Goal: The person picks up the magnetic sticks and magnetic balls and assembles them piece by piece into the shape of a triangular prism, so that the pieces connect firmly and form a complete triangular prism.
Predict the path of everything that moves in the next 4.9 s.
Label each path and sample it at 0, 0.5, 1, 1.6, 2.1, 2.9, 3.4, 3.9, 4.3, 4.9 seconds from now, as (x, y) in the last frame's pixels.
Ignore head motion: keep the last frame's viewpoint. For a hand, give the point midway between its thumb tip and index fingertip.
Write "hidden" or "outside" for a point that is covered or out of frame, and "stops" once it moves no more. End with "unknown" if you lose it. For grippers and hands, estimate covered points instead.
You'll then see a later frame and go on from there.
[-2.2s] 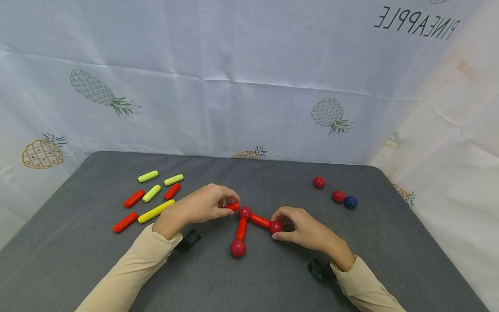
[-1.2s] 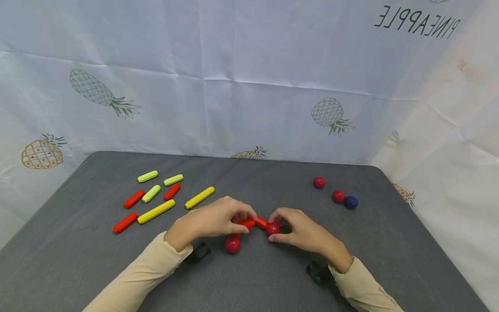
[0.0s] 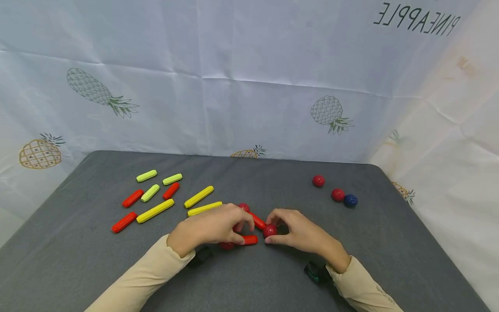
short red magnetic stick: (171, 191) (171, 191) (171, 191) (171, 191) (171, 191) (171, 191) (175, 190) (180, 189) (188, 190) (204, 195)
left hand: (246, 244) (229, 249) (232, 247) (226, 222) (213, 197) (181, 191) (177, 194) (182, 192) (190, 193) (204, 199)

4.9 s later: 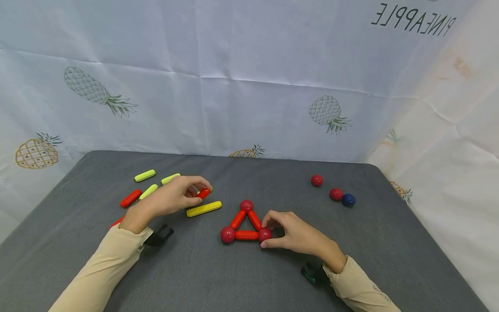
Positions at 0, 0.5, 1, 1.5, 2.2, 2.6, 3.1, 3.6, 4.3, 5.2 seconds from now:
short red magnetic stick: (203, 194) (212, 203) (221, 208) (234, 216) (247, 223) (255, 225) (261, 230) (262, 230) stops
left hand: (203, 198) (212, 204) (220, 208) (235, 216) (251, 225) (258, 229) (263, 232) (265, 232) (249, 215) (217, 189)

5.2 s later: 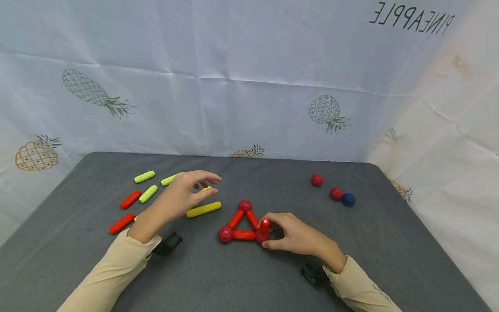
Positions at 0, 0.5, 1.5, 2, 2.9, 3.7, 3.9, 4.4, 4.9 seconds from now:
short lime-green magnetic stick: (168, 180) (168, 180) (168, 180) (172, 180) (179, 186) (189, 187) (194, 190) (205, 198) (210, 204)
left hand: (216, 189) (203, 184) (182, 181) (178, 183) (181, 187) (190, 188) (194, 190) (205, 201) (210, 208)

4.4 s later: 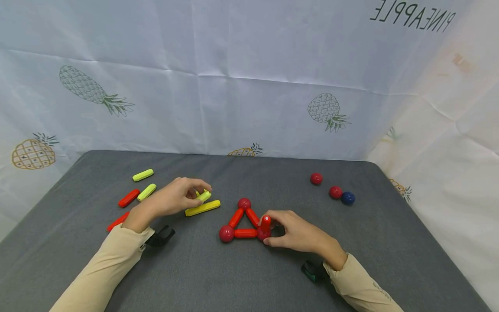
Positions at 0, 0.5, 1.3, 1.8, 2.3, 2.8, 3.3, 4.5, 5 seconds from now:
short lime-green magnetic stick: (203, 197) (209, 203) (222, 216) (224, 221) (226, 222) (226, 222) (227, 222) (231, 224) (231, 223)
left hand: (204, 200) (209, 206) (220, 217) (223, 224) (228, 230) (228, 236) stops

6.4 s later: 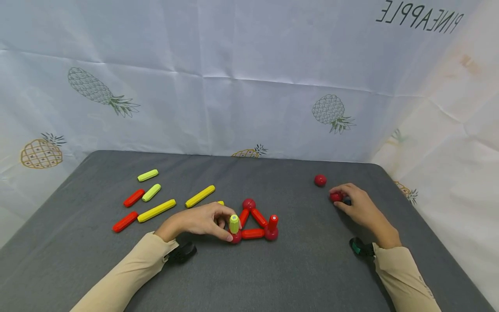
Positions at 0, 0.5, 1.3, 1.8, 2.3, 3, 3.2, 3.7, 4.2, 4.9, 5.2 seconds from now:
red magnetic ball: (336, 198) (330, 196) (320, 195) (308, 198) (295, 197) (279, 197) (272, 197) (255, 200) (237, 209) stops
right hand: (335, 200) (328, 198) (318, 199) (304, 203) (292, 203) (275, 202) (269, 202) (251, 206) (234, 215) (238, 216) (249, 215)

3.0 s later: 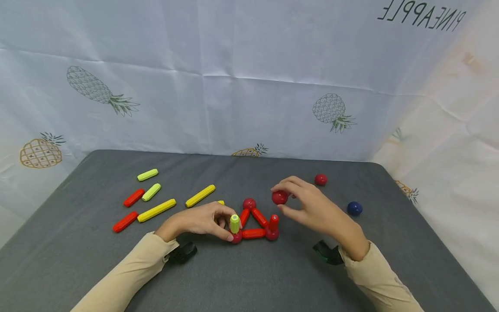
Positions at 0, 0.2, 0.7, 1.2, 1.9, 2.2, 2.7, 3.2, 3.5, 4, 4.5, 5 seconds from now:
red magnetic ball: (280, 197) (273, 197) (255, 200) (238, 209) stops
right hand: (276, 202) (270, 202) (252, 206) (235, 215) (238, 216) (250, 214) (268, 213) (284, 214) (292, 214) (306, 209) (321, 204) (331, 203)

